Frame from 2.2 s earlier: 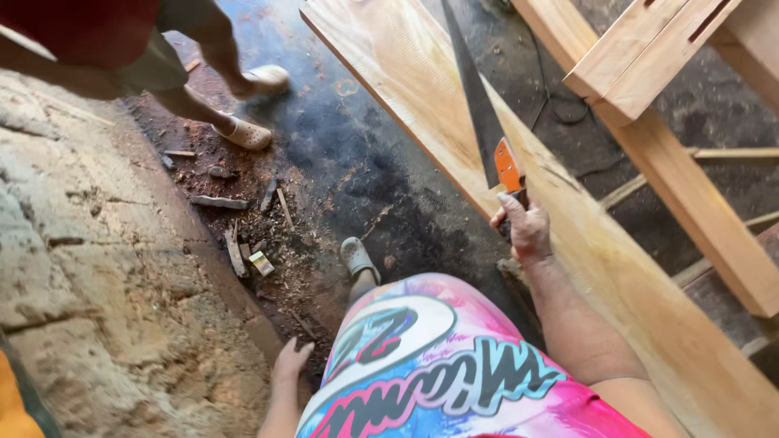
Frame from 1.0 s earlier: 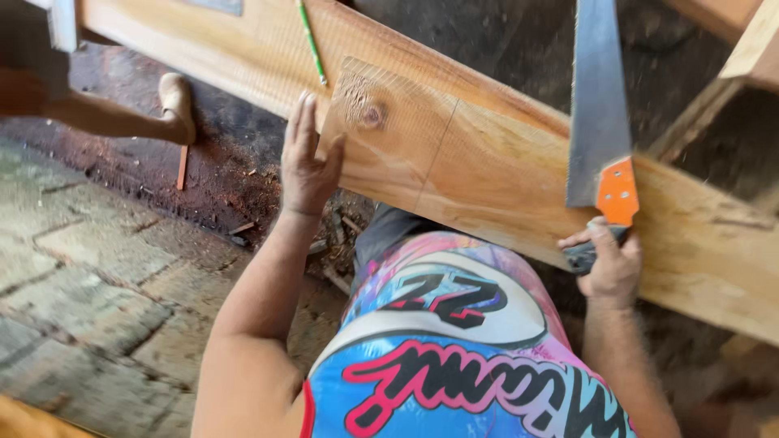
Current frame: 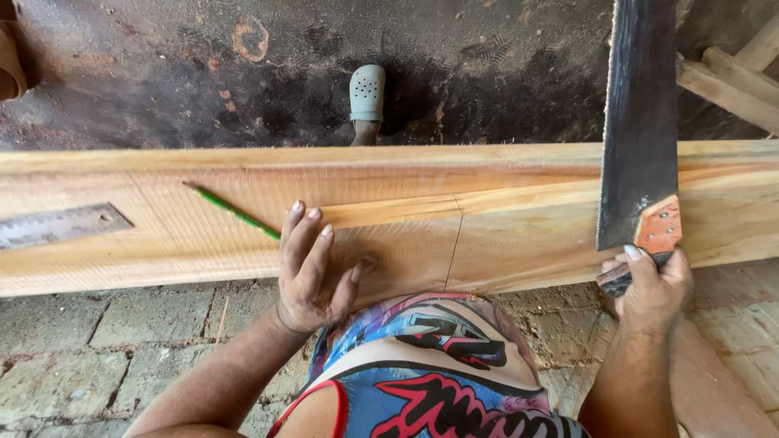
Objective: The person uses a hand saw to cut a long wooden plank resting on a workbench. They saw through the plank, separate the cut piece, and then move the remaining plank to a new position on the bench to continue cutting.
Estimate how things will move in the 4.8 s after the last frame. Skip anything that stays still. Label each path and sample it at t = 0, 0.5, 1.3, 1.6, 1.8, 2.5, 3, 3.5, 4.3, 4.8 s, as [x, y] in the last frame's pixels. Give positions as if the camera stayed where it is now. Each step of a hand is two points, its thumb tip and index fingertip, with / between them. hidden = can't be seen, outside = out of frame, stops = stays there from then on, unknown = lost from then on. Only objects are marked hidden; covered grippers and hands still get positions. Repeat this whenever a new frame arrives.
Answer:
hand saw with orange and black handle: [640, 152] [667, 158] [719, 362] outside outside hidden hidden hidden hidden hidden
long wooden plank with a knot and pencil line: [548, 231] [556, 241] [594, 314] [665, 314] [592, 391] [592, 391] [592, 391] [592, 391] [669, 379] [653, 381]
left hand: [353, 265]/[327, 227] [356, 276]/[339, 249] [305, 281]/[255, 267] [330, 351]/[304, 361] outside outside outside outside [408, 332]/[412, 303] [430, 355]/[485, 315]
right hand: [632, 248]/[641, 239] [647, 263]/[660, 251] [629, 315]/[638, 310] [587, 428]/[590, 425] [571, 434]/[567, 434] outside outside/[320, 423] [435, 352]/[435, 329] [473, 359]/[438, 313] [463, 341]/[441, 292]

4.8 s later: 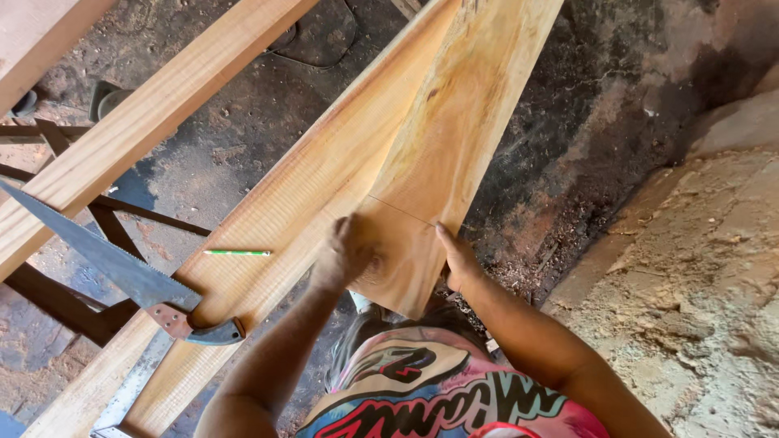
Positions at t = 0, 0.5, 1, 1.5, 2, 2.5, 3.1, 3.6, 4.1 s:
long wooden plank with a knot and pencil line: [469, 109] [459, 126] [493, 103] [454, 29] outside outside outside outside outside
left hand: [374, 246]/[351, 213] [396, 261]/[372, 244] [443, 300]/[435, 271] [372, 201]/[375, 176] [387, 80]/[384, 66] outside outside outside outside
right hand: [442, 227]/[434, 227] [456, 246]/[451, 246] [516, 243]/[508, 262] [549, 213]/[540, 224] [587, 93]/[565, 131] outside outside outside outside

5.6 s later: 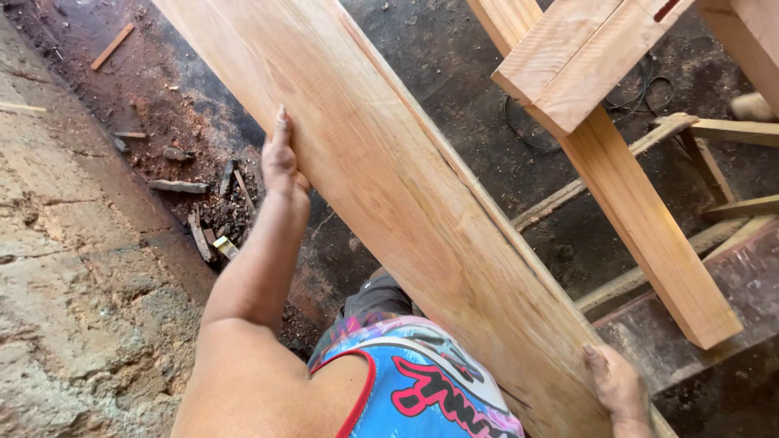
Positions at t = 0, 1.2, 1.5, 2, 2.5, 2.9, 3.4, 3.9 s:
hand saw with orange and black handle: outside outside outside [619, 29] [664, 267] outside outside outside
long wooden plank with a knot and pencil line: [396, 201] [475, 238] [535, 286] [564, 337] outside stops
left hand: [284, 113]/[289, 121] [264, 76]/[229, 65] [332, 30]/[307, 7] [402, 52]/[390, 30] [504, 298]/[522, 295] outside outside outside
right hand: [591, 348]/[593, 351] [581, 363]/[618, 371] [588, 346]/[633, 355] [585, 381]/[641, 408] outside/[574, 418] outside outside outside

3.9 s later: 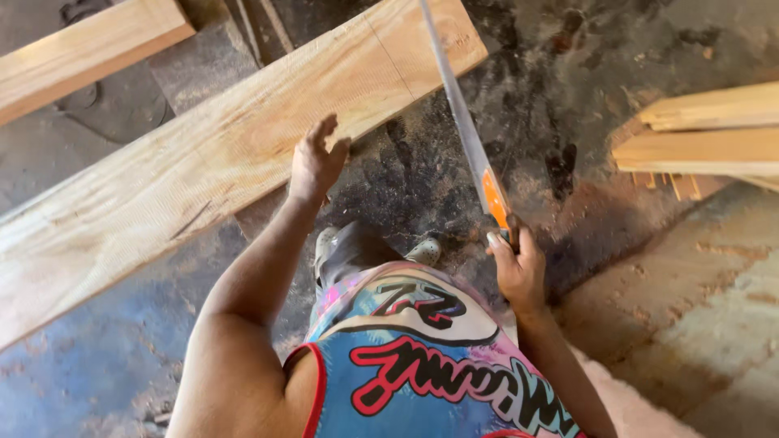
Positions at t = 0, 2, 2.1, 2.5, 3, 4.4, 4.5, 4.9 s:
hand saw with orange and black handle: [469, 134] [452, 71] [461, 82] [422, 14] outside [451, 70] [458, 89] [434, 40]
long wooden plank with a knot and pencil line: [207, 164] hidden [277, 127] [278, 130] [276, 134] [275, 118] [270, 126] [277, 122]
right hand: [494, 239]/[502, 226] [511, 141]/[505, 142] [521, 151]/[515, 152] [465, 81]/[463, 89] [444, 47]/[443, 52] [484, 135]/[488, 123] [498, 152]/[503, 138] [460, 98]/[466, 91]

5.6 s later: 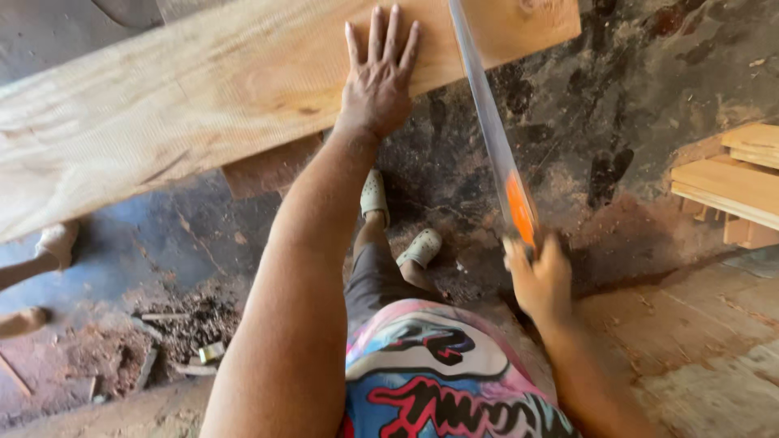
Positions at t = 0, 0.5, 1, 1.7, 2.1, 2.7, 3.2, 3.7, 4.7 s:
hand saw with orange and black handle: [495, 134] [487, 105] [484, 45] [495, 135] [494, 58] [501, 77] [497, 61] [496, 54] [506, 77]
long wooden plank with a knot and pencil line: [237, 85] [239, 78] [234, 77] [234, 83] [245, 78] [248, 74] [249, 80] stops
left hand: [385, 87]/[412, 27] [393, 81]/[417, 21] [397, 82]/[422, 23] [388, 81]/[410, 19] [395, 76]/[420, 14] [402, 71]/[416, 8] [400, 71]/[416, 10] [405, 73]/[414, 15] [408, 67]/[417, 13]
right hand: [506, 237]/[520, 223] [497, 190]/[510, 174] [488, 133]/[500, 127] [509, 238]/[522, 224] [492, 130]/[504, 128] [500, 165]/[514, 154] [497, 131]/[509, 124] [491, 110]/[504, 107] [503, 155]/[516, 140]

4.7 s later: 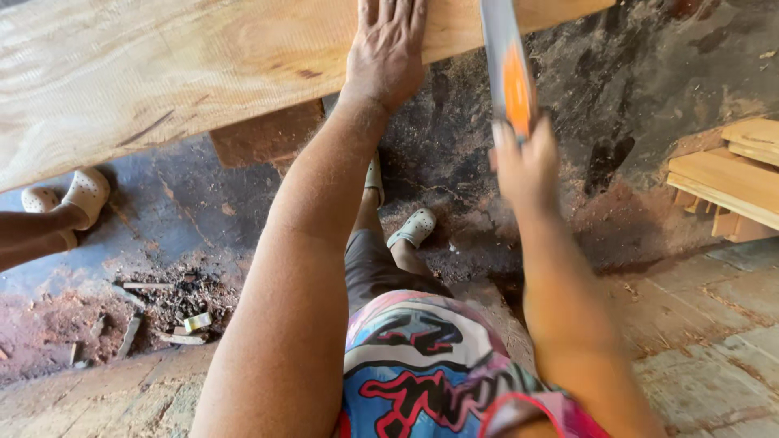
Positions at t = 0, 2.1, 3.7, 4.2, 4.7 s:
hand saw with orange and black handle: [505, 55] [499, 154] [491, 130] [495, 100] [494, 56]
long wooden plank with a knot and pencil line: [243, 51] [234, 66] hidden hidden [225, 70]
left hand: [404, 42]/outside [385, 46]/outside unknown
right hand: [500, 136]/[514, 122] [509, 255]/[520, 244] [501, 235]/[512, 226] [503, 200]/[516, 188] [489, 157]/[502, 150]

